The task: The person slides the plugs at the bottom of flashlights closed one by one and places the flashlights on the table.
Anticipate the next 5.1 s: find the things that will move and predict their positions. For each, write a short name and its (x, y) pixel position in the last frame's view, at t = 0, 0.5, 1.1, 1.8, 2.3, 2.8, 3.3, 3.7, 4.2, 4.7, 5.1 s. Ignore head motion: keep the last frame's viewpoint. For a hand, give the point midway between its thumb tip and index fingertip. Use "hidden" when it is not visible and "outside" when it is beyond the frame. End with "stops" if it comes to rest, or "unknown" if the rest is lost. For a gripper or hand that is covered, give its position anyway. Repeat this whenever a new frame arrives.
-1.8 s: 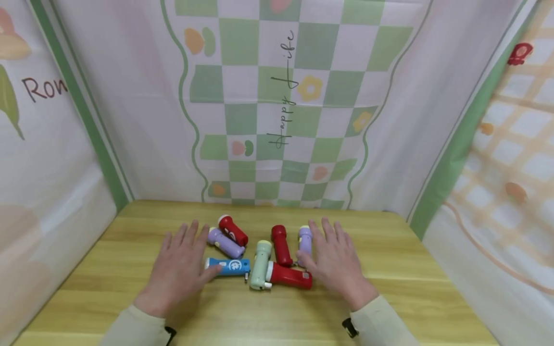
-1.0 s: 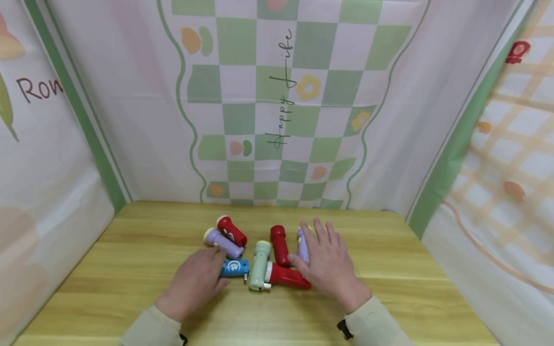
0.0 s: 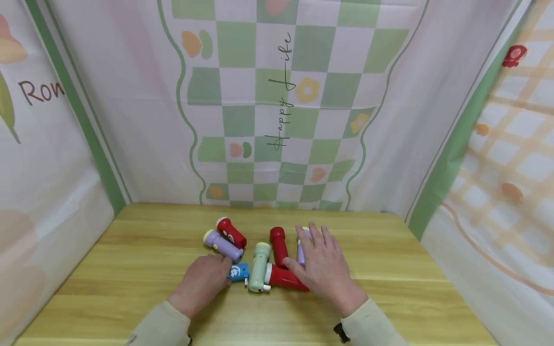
blue flashlight: (229, 272) (230, 274) (229, 277) (233, 274) (238, 272) (245, 272) (253, 275) (256, 275) (261, 276) (264, 278) (264, 279)
left hand: (239, 274) (239, 276) (238, 279) (245, 272) (253, 267) (261, 268) (269, 272) (277, 269) (280, 270) stops

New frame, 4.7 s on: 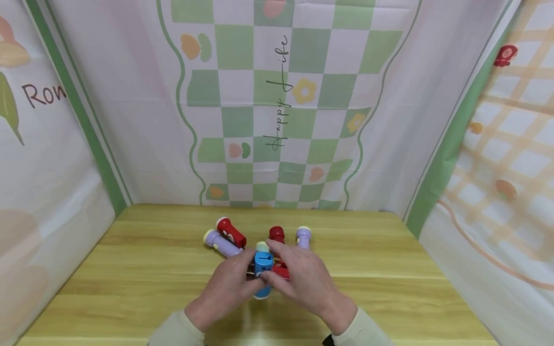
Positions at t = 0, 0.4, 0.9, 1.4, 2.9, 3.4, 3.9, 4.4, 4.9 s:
right hand: (275, 260) (275, 261) (277, 263) (278, 262) (278, 268) stops

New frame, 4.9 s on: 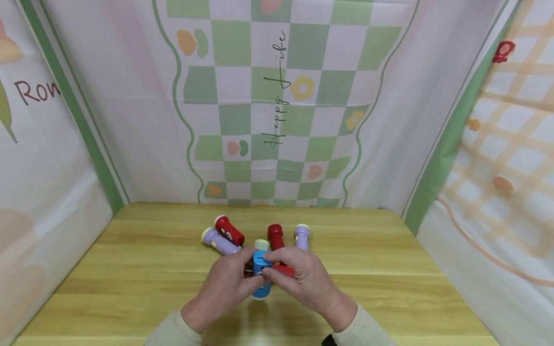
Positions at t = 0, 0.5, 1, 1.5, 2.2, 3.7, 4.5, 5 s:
right hand: (274, 268) (275, 269) (275, 268) (274, 269) (273, 269) (270, 269) (269, 256) (269, 255)

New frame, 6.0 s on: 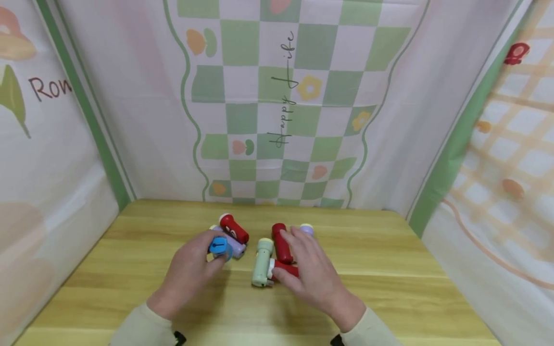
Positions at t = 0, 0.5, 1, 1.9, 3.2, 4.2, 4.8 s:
blue flashlight: (222, 249) (198, 242) (188, 246) (185, 253) (180, 257) stops
left hand: (237, 248) (212, 241) (204, 245) (205, 249) (201, 273) stops

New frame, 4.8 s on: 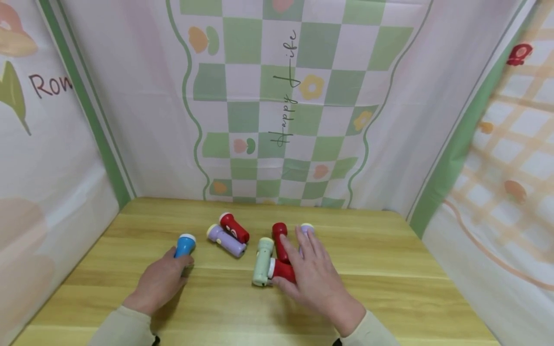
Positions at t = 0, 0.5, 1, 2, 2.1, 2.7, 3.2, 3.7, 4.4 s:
left hand: (203, 272) (202, 273) (206, 263) (243, 252) (244, 251) (248, 247) (253, 243) (257, 244) (260, 243)

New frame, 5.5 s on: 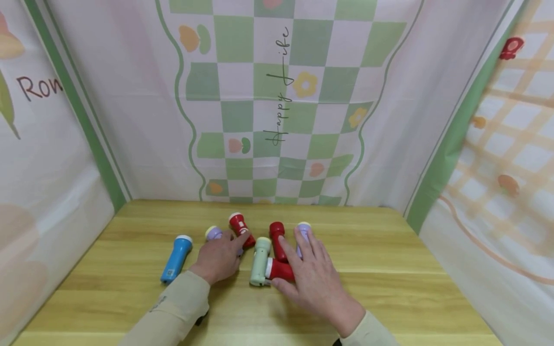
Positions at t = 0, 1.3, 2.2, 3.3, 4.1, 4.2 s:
purple flashlight with yellow rim: (224, 244) (223, 245) (225, 248) (223, 254) stops
left hand: (257, 244) (250, 251) (250, 260) (245, 259) (251, 256) (251, 256)

